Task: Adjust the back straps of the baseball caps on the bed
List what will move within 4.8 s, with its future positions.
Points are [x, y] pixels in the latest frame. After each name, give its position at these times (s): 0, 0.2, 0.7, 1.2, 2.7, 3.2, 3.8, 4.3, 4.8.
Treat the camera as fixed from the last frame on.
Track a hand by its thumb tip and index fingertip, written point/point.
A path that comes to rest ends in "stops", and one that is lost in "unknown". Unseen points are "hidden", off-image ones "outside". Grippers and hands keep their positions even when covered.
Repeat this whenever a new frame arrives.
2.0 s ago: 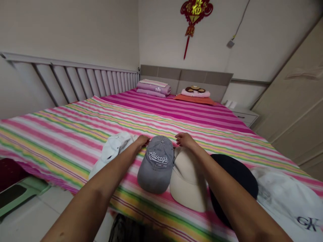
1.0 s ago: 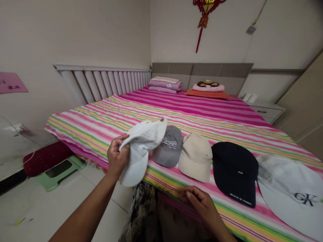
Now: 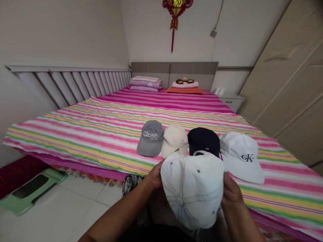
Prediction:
white baseball cap with small dark pony logo: [193, 188] [193, 193] [189, 204] [185, 202] [181, 201] [181, 201] stops
left hand: [169, 160]/[177, 163] [167, 158]/[172, 159] [172, 166]/[174, 165] [173, 166]/[171, 165] [176, 169]/[176, 165] [176, 168]/[177, 162] [178, 175]/[175, 165] [177, 172]/[177, 164] [177, 171]/[178, 163]
right hand: [222, 171]/[212, 171] [226, 186]/[213, 181] [218, 191]/[215, 191] [213, 186]/[209, 183] [189, 164]/[191, 171] [188, 167]/[192, 173] [187, 167]/[191, 174] [185, 168]/[186, 175] [183, 167]/[184, 173]

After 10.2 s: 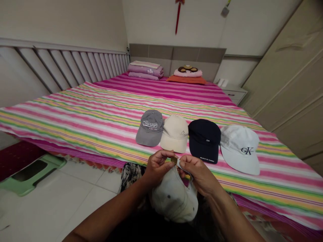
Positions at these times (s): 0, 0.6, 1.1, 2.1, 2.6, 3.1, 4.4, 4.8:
left hand: [175, 164]/[173, 155] [174, 165]/[171, 154] [175, 165]/[171, 155] [173, 165]/[169, 153] [173, 164]/[166, 147] [174, 166]/[163, 141] [180, 169]/[178, 162] [178, 166]/[180, 161]

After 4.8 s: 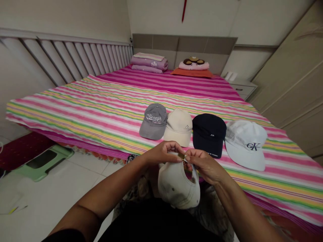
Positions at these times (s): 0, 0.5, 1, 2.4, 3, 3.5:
left hand: [182, 158]/[183, 153] [180, 154]/[176, 158] [175, 153]/[174, 154] [174, 152]/[172, 152] [176, 154]/[174, 155] [176, 147]/[175, 156]
right hand: [184, 157]/[187, 160] [184, 156]/[187, 160] [189, 155]/[186, 163] [191, 152]/[189, 159] [188, 156]/[189, 163] [187, 154]/[190, 160]

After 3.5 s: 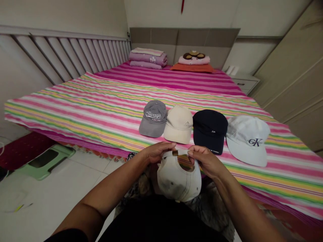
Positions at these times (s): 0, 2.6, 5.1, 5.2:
white baseball cap with small dark pony logo: [179, 177] hidden hidden [187, 160]

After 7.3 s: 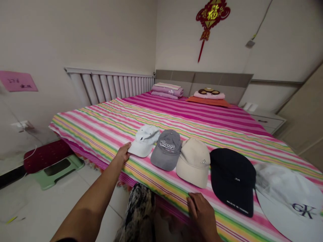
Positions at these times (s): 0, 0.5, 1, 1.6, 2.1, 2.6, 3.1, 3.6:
left hand: [132, 144]/[132, 140] [135, 143]/[133, 143] [136, 144]/[135, 143] [148, 167]/[147, 166] [164, 211]/[163, 216] [160, 179]/[161, 167] [159, 175]/[161, 160] [160, 170]/[157, 175]
right hand: [189, 198]/[188, 195] [189, 198]/[187, 196] [187, 188]/[187, 196] [187, 199]/[183, 200] [188, 225]/[185, 229] outside/[294, 232] unknown

